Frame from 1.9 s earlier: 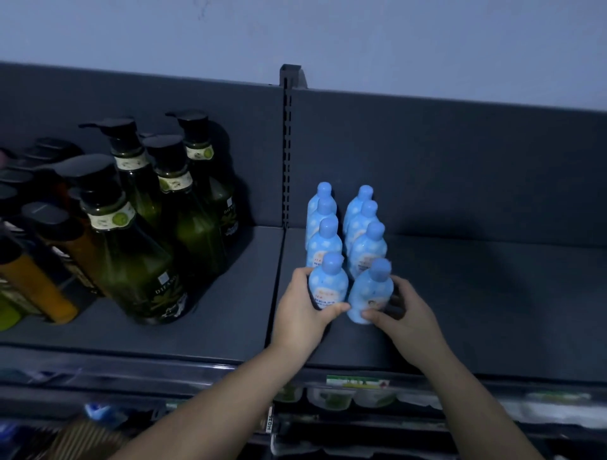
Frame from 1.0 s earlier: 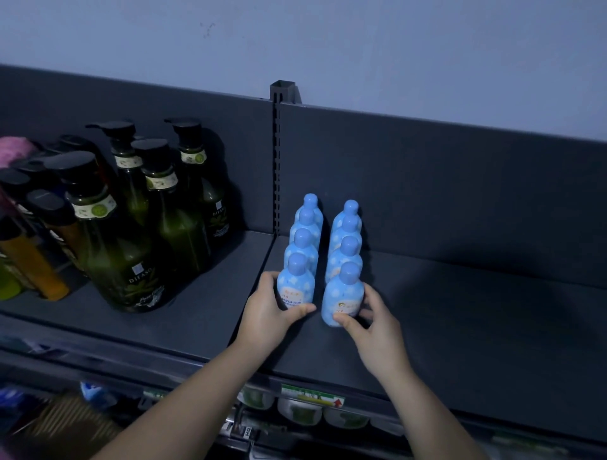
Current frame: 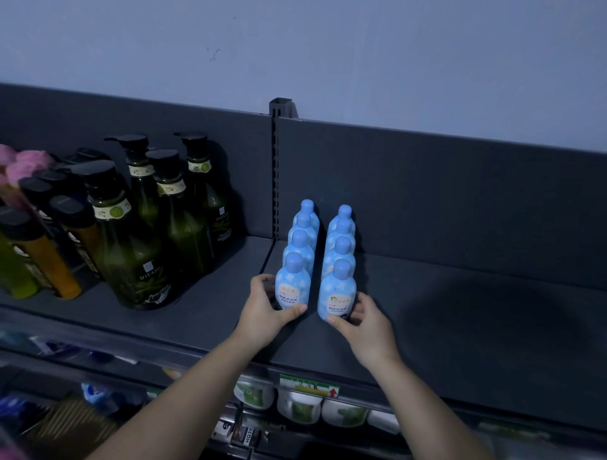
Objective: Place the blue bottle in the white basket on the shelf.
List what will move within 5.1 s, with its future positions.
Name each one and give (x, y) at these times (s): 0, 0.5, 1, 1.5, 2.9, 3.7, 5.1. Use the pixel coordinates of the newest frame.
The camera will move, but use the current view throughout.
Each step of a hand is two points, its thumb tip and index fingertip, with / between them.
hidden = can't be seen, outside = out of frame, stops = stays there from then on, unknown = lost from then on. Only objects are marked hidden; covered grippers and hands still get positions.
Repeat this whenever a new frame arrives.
blue baby lotion bottle: (292, 283) (304, 267) stops
blue baby lotion bottle: (338, 291) (344, 277) stops
left hand: (305, 308)/(274, 278) (279, 328)/(243, 285) outside/(39, 417) outside outside outside outside
right hand: (328, 319)/(346, 294) (330, 363)/(373, 312) (186, 455)/(193, 344) outside outside outside outside

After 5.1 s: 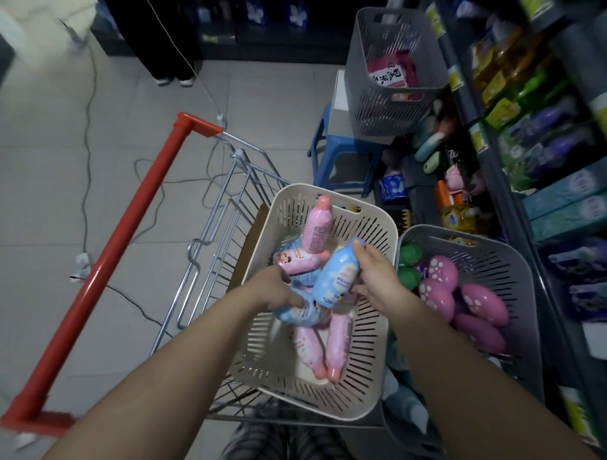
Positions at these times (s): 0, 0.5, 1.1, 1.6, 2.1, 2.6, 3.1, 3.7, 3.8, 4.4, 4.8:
blue baby lotion bottle: (298, 309) (305, 300) (332, 266) (399, 278) outside hidden hidden outside outside outside outside
blue baby lotion bottle: (338, 274) (362, 300) (374, 299) (444, 333) outside hidden hidden hidden hidden hidden hidden
left hand: (301, 302)/(294, 284) (299, 286)/(308, 282) (348, 241)/(356, 257) (419, 285)/(419, 265) outside unknown
right hand: (352, 241)/(343, 246) (352, 247)/(343, 276) (398, 241)/(361, 258) (454, 296)/(443, 292) outside unknown

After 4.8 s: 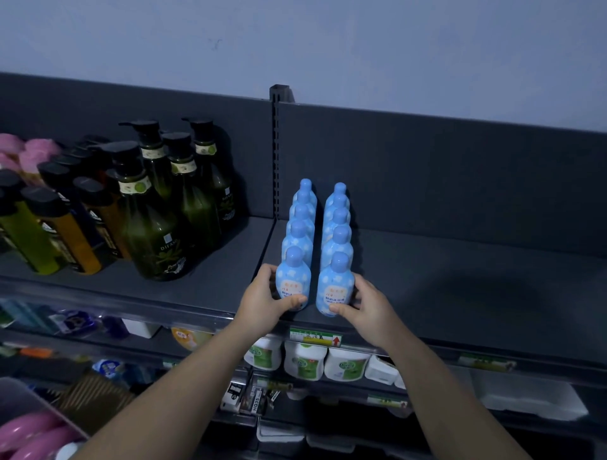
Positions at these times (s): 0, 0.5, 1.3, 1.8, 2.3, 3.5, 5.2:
blue baby lotion bottle: (293, 279) (291, 277) (289, 275) (284, 267) stops
blue baby lotion bottle: (335, 285) (340, 285) (341, 283) (363, 298) stops
left hand: (303, 299)/(286, 277) (302, 297)/(286, 276) (302, 294)/(286, 269) (301, 298)/(273, 263) (232, 334)/(195, 291) outside outside
right hand: (331, 308)/(336, 278) (333, 307)/(337, 276) (329, 306)/(336, 283) (363, 305)/(370, 269) (278, 306)/(281, 256) outside outside

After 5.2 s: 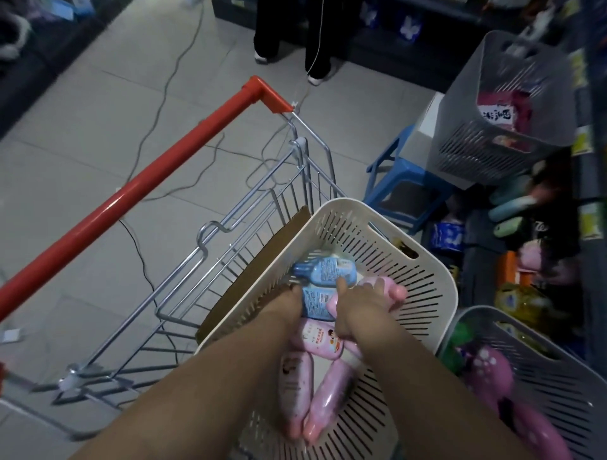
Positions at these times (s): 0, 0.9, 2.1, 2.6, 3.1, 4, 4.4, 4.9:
blue baby lotion bottle: (318, 303) (326, 311) (371, 338) hidden hidden hidden hidden hidden
blue baby lotion bottle: (328, 271) (316, 276) outside hidden hidden hidden hidden hidden
left hand: (300, 294)/(305, 303) (306, 308)/(306, 304) (416, 273)/(432, 322) unknown
right hand: (345, 324)/(339, 275) (327, 286)/(323, 260) outside/(437, 342) unknown

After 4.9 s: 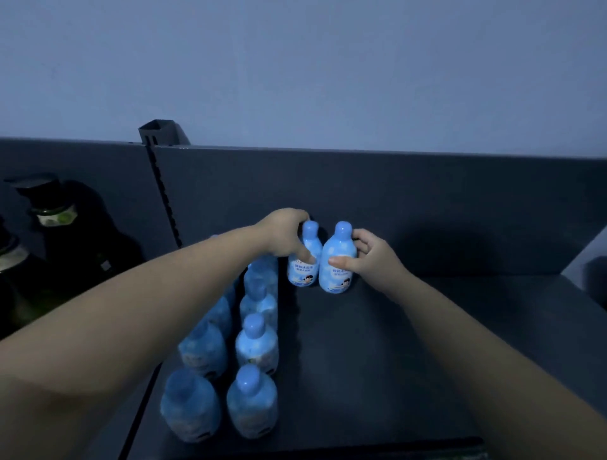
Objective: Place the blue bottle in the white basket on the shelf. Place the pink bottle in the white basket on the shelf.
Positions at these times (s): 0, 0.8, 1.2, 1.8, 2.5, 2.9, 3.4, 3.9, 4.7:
blue baby lotion bottle: (304, 257) (305, 268) (303, 269) (304, 269) (316, 282) (316, 282) (316, 282) hidden hidden
blue baby lotion bottle: (338, 259) (333, 268) (336, 267) (337, 266) (361, 282) (361, 282) (361, 282) hidden hidden
left hand: (316, 261)/(306, 234) (308, 270)/(300, 244) (305, 272)/(295, 244) (307, 271)/(293, 244) (294, 254)/(274, 191) (217, 271)/(193, 208) outside unknown
right hand: (331, 261)/(339, 238) (332, 274)/(338, 255) (337, 271)/(343, 252) (334, 272)/(346, 251) (335, 266)/(347, 207) (315, 269)/(288, 204) (106, 408)/(4, 337) unknown

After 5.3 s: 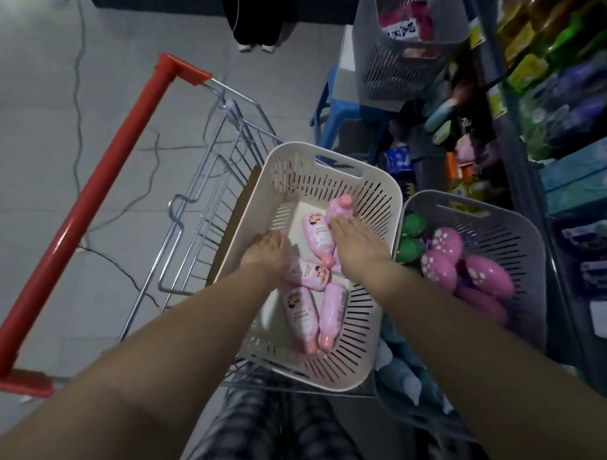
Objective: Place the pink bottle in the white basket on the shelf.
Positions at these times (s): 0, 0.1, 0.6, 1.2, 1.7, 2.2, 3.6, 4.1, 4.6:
pink baby lotion bottle: (308, 274) (308, 274) (308, 278) (306, 248) (319, 232) (380, 196) hidden hidden hidden
pink baby lotion bottle: (319, 236) (319, 236) (319, 236) (329, 241) (354, 227) (433, 219) hidden hidden hidden
left hand: (286, 260)/(281, 226) (293, 267)/(288, 234) (289, 271)/(284, 257) (306, 237)/(302, 234) (336, 199)/(338, 200) (425, 139)/(424, 151) unknown
right hand: (346, 256)/(335, 213) (338, 255)/(336, 228) (324, 260)/(334, 254) (341, 233)/(341, 231) (373, 201)/(376, 189) (478, 160)/(475, 145) unknown

